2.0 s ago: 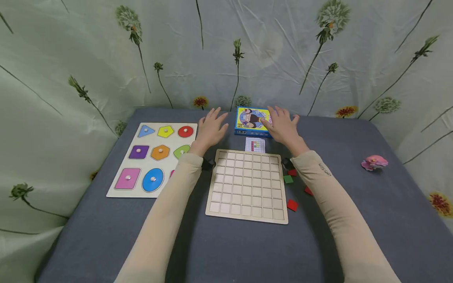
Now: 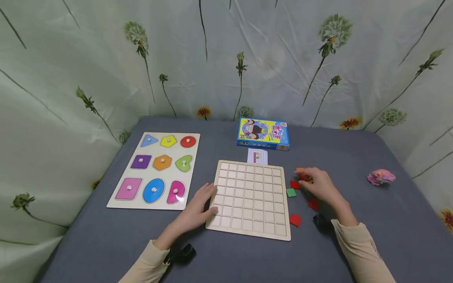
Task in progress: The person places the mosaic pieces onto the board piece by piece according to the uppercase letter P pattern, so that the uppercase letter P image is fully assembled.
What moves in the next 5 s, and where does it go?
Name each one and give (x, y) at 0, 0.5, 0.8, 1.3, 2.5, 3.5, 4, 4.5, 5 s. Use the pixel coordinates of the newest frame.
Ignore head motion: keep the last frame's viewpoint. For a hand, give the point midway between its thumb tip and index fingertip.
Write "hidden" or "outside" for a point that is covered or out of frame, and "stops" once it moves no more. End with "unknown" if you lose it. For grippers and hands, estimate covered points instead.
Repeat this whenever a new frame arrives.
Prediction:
red square mosaic tile: (294, 185) (294, 185) (295, 185) (295, 184) (274, 177) (253, 178) (249, 178) (244, 177) (243, 177)
right hand: (296, 178) (295, 186) (294, 187) (294, 185) (272, 178) (250, 179) (246, 179) (240, 178) (238, 178)

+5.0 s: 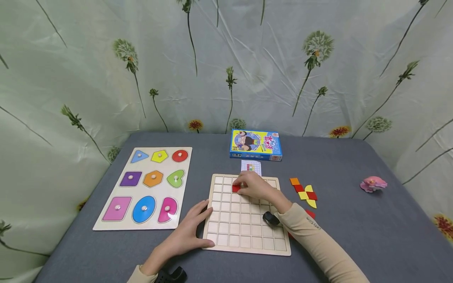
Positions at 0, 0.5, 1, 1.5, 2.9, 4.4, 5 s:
red square mosaic tile: (290, 236) (290, 236) (290, 236) (290, 236) (290, 236) (294, 222) (284, 218)
right hand: (232, 190) (233, 190) (246, 186) (264, 184) (292, 219) (295, 228) (284, 224)

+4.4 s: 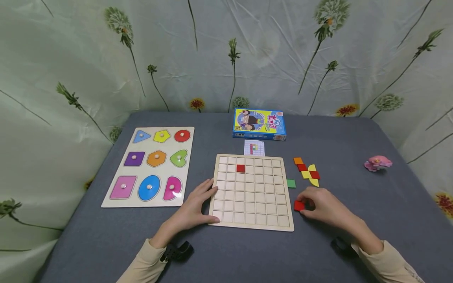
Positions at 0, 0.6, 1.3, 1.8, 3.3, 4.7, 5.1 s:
red square mosaic tile: (299, 205) (290, 202) (273, 192) (263, 187) (248, 179) (241, 176) (241, 176)
right hand: (298, 209) (287, 206) (272, 196) (261, 189) (246, 181) (239, 178) (239, 178)

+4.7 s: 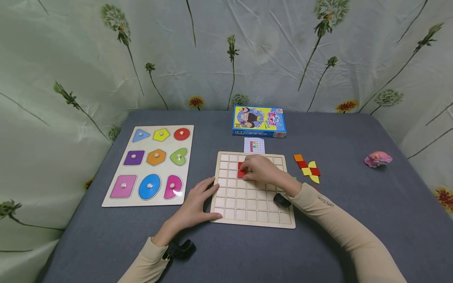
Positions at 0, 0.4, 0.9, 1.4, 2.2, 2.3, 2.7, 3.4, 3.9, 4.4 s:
right hand: (239, 176) (240, 176) (243, 175) (251, 174) (272, 170) (275, 170) (285, 167) (298, 166) (303, 166) (305, 167)

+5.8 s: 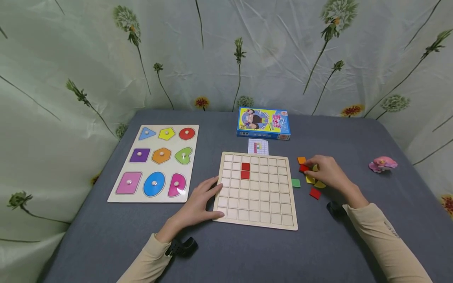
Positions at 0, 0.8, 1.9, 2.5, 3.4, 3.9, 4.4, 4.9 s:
red square mosaic tile: (304, 168) (297, 169) (286, 172) (279, 174) (268, 177) (263, 180) (257, 183) (252, 183)
right hand: (305, 170) (297, 171) (285, 174) (278, 176) (266, 179) (259, 182) (255, 184) (249, 185)

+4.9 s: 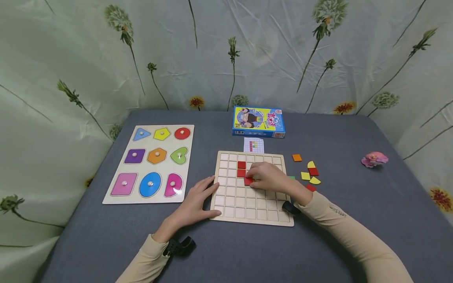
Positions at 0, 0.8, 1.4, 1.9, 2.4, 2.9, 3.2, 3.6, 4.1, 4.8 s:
right hand: (245, 183) (240, 184) (241, 182) (254, 180) (268, 181) (282, 183) (291, 184) (301, 187) (308, 192) (309, 194)

